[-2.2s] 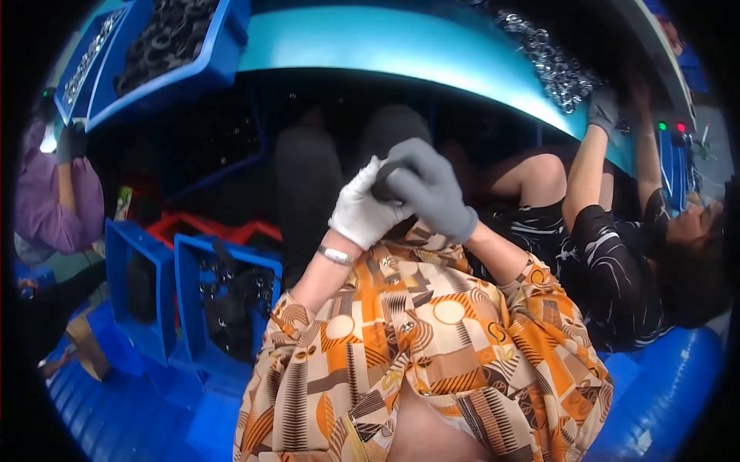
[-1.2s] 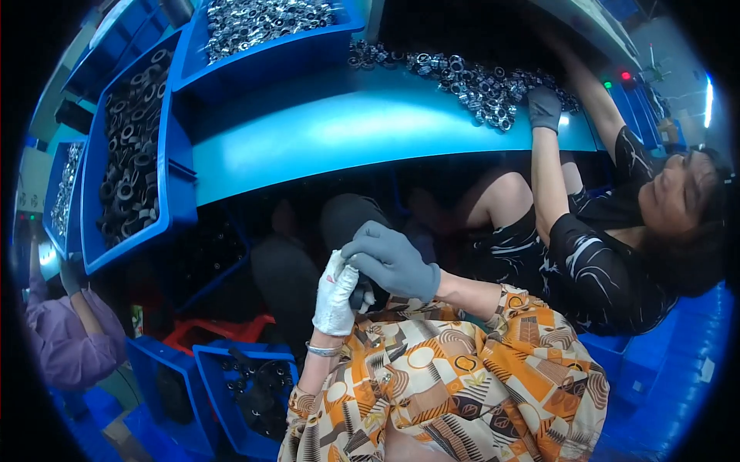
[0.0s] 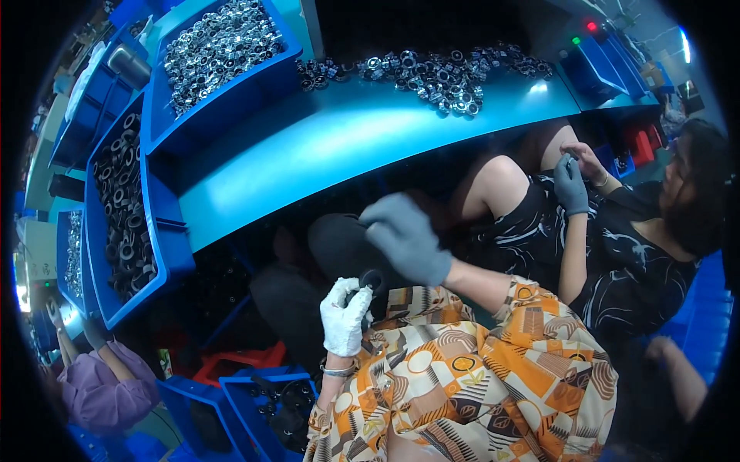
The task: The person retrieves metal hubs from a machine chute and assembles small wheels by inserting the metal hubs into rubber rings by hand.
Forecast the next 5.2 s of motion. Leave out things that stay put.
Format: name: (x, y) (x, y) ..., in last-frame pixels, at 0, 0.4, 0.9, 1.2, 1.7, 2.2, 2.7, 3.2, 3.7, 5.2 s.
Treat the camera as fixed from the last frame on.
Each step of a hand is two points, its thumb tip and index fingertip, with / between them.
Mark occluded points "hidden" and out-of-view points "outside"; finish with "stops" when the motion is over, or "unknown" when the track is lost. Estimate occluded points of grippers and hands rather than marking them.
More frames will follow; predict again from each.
black rubber ring: (371, 281) (371, 280) (363, 284) (359, 282) (357, 285) (361, 285) (354, 283) (345, 280) (331, 270) (338, 307)
shiny metal hub: hidden hidden hidden hidden hidden hidden (400, 105) (390, 117) (365, 154) (339, 314)
left hand: (368, 292)/(365, 288) (367, 290)/(368, 289) (360, 292)/(360, 291) (354, 292)/(355, 291) (351, 293)/(352, 294) (355, 293)/(356, 291) (346, 292)/(351, 290) (337, 290)/(342, 290) (324, 282)/(331, 285) (340, 317)/(325, 303)
right hand: (380, 223)/(374, 215) (428, 111)/(434, 79) (386, 110)/(383, 87) (388, 99)/(383, 80) (406, 98)/(402, 79) (430, 97)/(440, 80) (401, 110)/(400, 94) (391, 122)/(391, 114) (370, 163)/(364, 152) (343, 306)/(334, 298)

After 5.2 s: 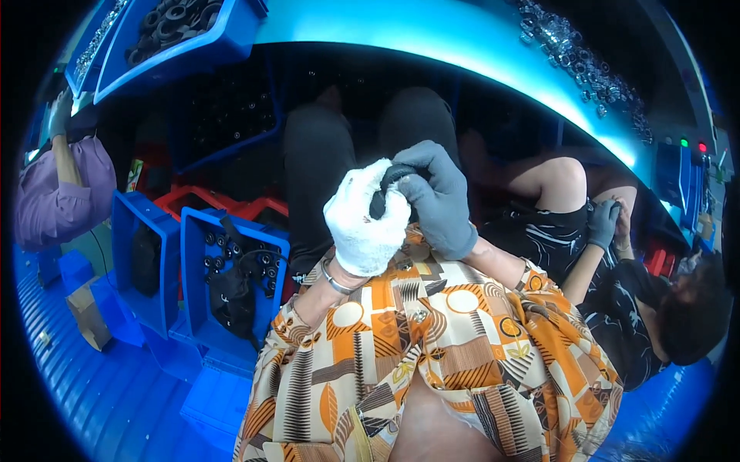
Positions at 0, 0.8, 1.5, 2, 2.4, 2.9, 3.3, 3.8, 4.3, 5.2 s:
black rubber ring: (398, 179) (386, 169) (381, 186) (382, 187) (380, 209) (380, 189) (382, 203) (394, 217) (393, 216) (391, 225)
shiny metal hub: (393, 187) (387, 172) (383, 188) (385, 189) hidden hidden hidden (396, 219) (394, 215) (391, 226)
left hand: (392, 191)/(388, 166) (386, 182)/(379, 164) (380, 200)/(375, 180) (379, 205)/(372, 187) (382, 219)/(377, 200) (379, 198)/(373, 184) (378, 213)/(375, 201) (388, 222)/(389, 212) (384, 218)/(388, 214) (384, 227)/(387, 224)
right hand: (401, 182)/(399, 167) (396, 173)/(391, 158) (386, 188)/(384, 181) (388, 191)/(380, 177) (388, 209)/(387, 200) (389, 197)/(383, 181) (392, 212)/(385, 197) (403, 218)/(391, 202) (395, 237)/(388, 201) (402, 233)/(387, 205)

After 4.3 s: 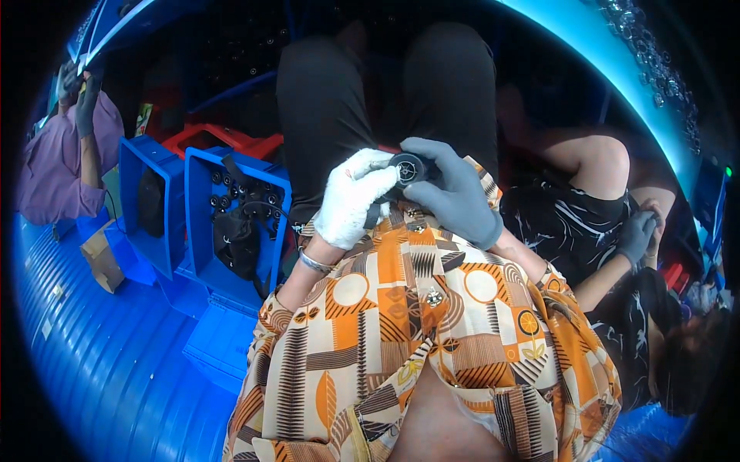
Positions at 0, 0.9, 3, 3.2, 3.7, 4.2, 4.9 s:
black rubber ring: (406, 170) (401, 181) (528, 129) (543, 98) hidden hidden hidden
shiny metal hub: (407, 170) (401, 182) (529, 129) (549, 99) hidden hidden hidden
black rubber ring: hidden hidden (386, 200) (388, 196) (393, 186) (393, 178) (378, 137)
left hand: (394, 172)/(400, 166) (392, 183)/(397, 179) (371, 179)/(407, 183) (373, 187)/(412, 189) (376, 185)/(407, 174) (386, 191)/(407, 155) (382, 144)/(388, 132)
right hand: (405, 195)/(402, 152) (413, 192)/(400, 157) (501, 150)/(524, 101) (534, 115)/(538, 86) (474, 49)/(479, 42) outside (405, 159)/(398, 138)

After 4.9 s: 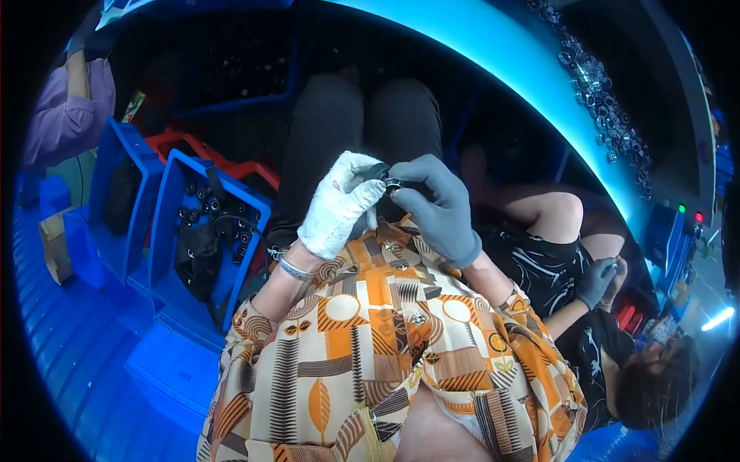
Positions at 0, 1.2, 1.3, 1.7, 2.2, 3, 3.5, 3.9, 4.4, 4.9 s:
black rubber ring: (375, 174) (390, 200) (387, 199) (390, 203) (378, 202) (383, 214) (380, 216) (383, 221) (384, 225) (382, 216)
shiny metal hub: (392, 182) (392, 207) (388, 206) (391, 204) (381, 204) (388, 217) (385, 219) (383, 221) (384, 225) (383, 219)
left hand: (379, 180)/(383, 171) (385, 220)/(385, 180) (384, 220)/(384, 182) (383, 217)/(386, 190) (377, 213)/(368, 192) (382, 222)/(379, 218) (372, 221)/(370, 205) (376, 219)/(383, 222) (374, 221)/(380, 229) (375, 226)/(373, 220)
right hand: (396, 197)/(394, 177) (394, 218)/(395, 193) (391, 214)/(391, 189) (389, 210)/(390, 198) (382, 210)/(376, 199) (394, 209)/(384, 202) (386, 224)/(378, 207) (394, 229)/(380, 202) (376, 251)/(377, 214) (387, 231)/(385, 204)

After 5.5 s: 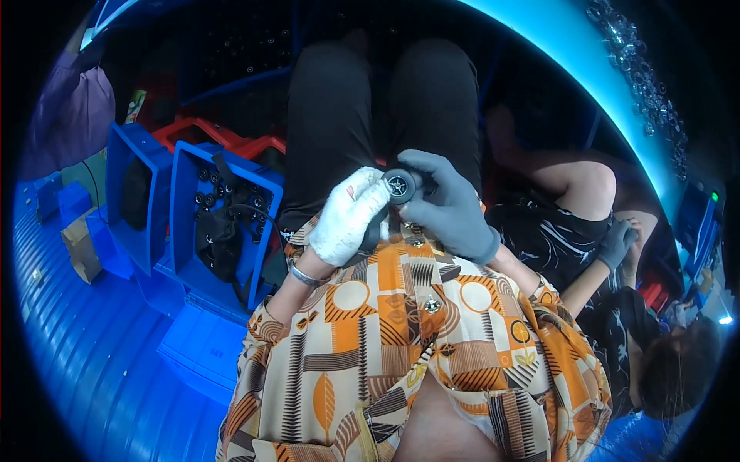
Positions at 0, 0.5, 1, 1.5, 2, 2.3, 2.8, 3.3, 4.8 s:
black rubber ring: (398, 186) (399, 194) (508, 107) hidden hidden hidden hidden hidden hidden
black rubber ring: (371, 237) (368, 238) (373, 227) (366, 214) (398, 188) (393, 199) (376, 166) (413, 210) (418, 219)
shiny metal hub: hidden hidden hidden hidden hidden hidden (515, 45) (433, 202) hidden
left hand: (389, 187)/(395, 194) (384, 187)/(395, 195) (376, 196)/(393, 181) (384, 180)/(392, 170) (396, 203)/(400, 160) (400, 186)/(410, 171) (398, 182)/(388, 149) (426, 235)/(415, 183) (430, 238)/(426, 196)
right hand: (405, 207)/(402, 166) (392, 223)/(394, 181) (512, 111)/(504, 101) (502, 62)/(504, 52) (583, 12)/(591, 8) (589, 20)/(597, 22) (523, 37)/(515, 39) (446, 198)/(430, 196) (426, 219)/(426, 217)

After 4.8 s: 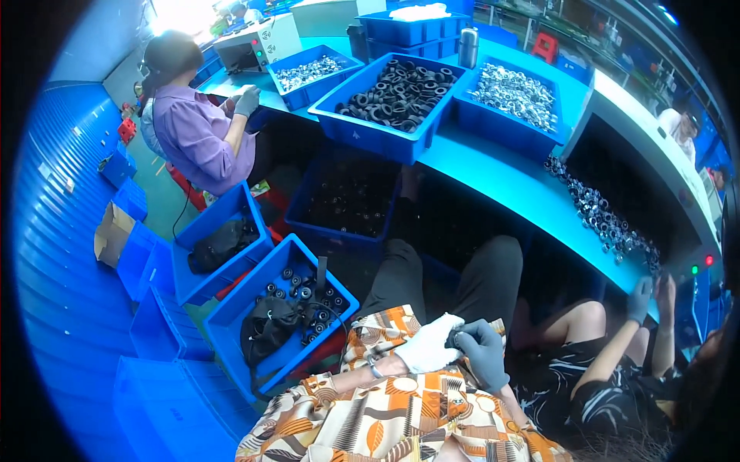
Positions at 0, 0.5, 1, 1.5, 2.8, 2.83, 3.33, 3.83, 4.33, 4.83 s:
black rubber ring: (456, 338) (451, 337) (445, 339) (440, 328) (444, 288) (443, 288) (442, 292) (434, 306) (430, 309) (428, 309)
shiny metal hub: hidden hidden hidden hidden (447, 294) (446, 294) (443, 296) (437, 304) (431, 311) (427, 312)
left hand: (461, 354)/(463, 325) (455, 352)/(456, 325) (451, 355)/(454, 326) (441, 340)/(440, 330) (438, 294)/(444, 287) (438, 295)/(444, 288) (439, 305)/(440, 285) (430, 314)/(431, 300) (429, 316)/(428, 305) (423, 316)/(425, 303)
right hand: (462, 337)/(461, 338) (457, 335)/(458, 339) (451, 337)/(456, 337) (448, 335)/(454, 330) (452, 298)/(453, 289) (451, 298)/(452, 289) (445, 298)/(443, 285) (436, 307)/(435, 303) (438, 307)/(434, 305) (427, 312)/(428, 304)

